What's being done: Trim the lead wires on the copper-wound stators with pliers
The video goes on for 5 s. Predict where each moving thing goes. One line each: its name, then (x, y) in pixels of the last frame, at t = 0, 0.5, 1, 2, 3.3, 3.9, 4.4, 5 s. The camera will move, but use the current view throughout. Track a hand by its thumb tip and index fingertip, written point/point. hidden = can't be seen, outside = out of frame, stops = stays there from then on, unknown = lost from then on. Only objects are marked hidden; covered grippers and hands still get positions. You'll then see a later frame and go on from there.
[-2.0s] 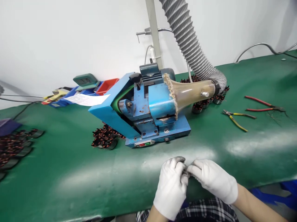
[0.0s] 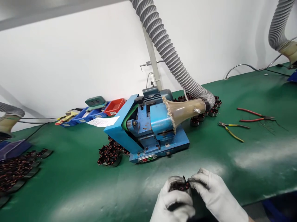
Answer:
yellow-handled cutting pliers: (231, 129) (231, 129) (227, 127) (205, 195) (241, 120) (231, 146) (231, 147) (231, 149)
copper-wound stator: (179, 190) (180, 190) (182, 188) (187, 185) hidden (194, 127) stops
copper-wound stator: hidden hidden hidden hidden hidden hidden (111, 164) (171, 187)
left hand: (186, 207)/(190, 200) (184, 202)/(181, 177) (186, 189)/(192, 186) (184, 189)/(190, 189) unknown
right hand: (193, 179)/(190, 185) (203, 185)/(196, 189) (222, 126)/(231, 124) (205, 208)/(200, 205) (236, 121)/(235, 117) (229, 150)/(229, 142) unknown

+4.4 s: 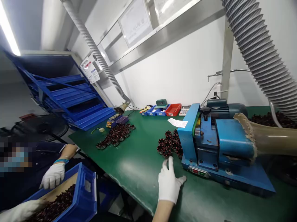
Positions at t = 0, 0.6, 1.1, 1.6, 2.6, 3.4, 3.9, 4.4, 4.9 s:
copper-wound stator: (168, 155) outside outside outside outside outside outside outside outside
left hand: (180, 176)/(170, 158) outside/(213, 196) outside/(220, 198) outside/(224, 202) outside/(222, 199) outside/(234, 201) outside outside outside

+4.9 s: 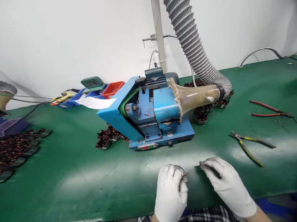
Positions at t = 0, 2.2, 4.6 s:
yellow-handled cutting pliers: (247, 144) (247, 144) (210, 197)
copper-wound stator: (181, 178) (179, 185) (188, 183)
left hand: (180, 179)/(185, 181) (183, 199)/(183, 188) (184, 188)/(191, 187)
right hand: (205, 165)/(203, 165) (196, 179)/(191, 183) (209, 207)/(200, 193)

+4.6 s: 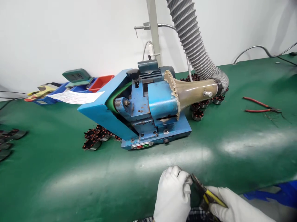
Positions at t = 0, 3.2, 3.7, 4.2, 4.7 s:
yellow-handled cutting pliers: (207, 194) (253, 138) stops
copper-wound stator: hidden hidden (87, 146) (157, 177) (176, 179)
right hand: (207, 205)/(197, 190) (193, 125)/(190, 122) unknown

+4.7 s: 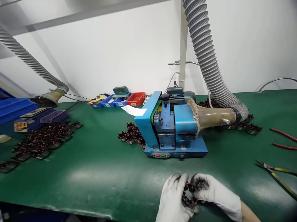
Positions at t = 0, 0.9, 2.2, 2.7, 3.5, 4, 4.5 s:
left hand: (193, 208)/(187, 175) (194, 206)/(184, 178) (186, 205)/(190, 181) (186, 209)/(183, 175) outside/(189, 173) (190, 203)/(196, 192) (192, 201)/(199, 202)
right hand: (195, 197)/(193, 188) (188, 181)/(193, 185) (203, 197)/(201, 201) (207, 191)/(202, 191) (212, 201)/(201, 187) (199, 194)/(197, 202) (214, 183)/(213, 185)

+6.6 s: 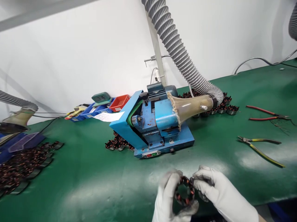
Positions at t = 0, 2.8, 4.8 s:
yellow-handled cutting pliers: (257, 146) (210, 199) hidden
copper-wound stator: (184, 192) (190, 187) hidden
left hand: (185, 198)/(181, 179) (187, 191)/(194, 187) (150, 176)/(149, 166)
right hand: (193, 181)/(193, 188) (213, 217)/(207, 203) unknown

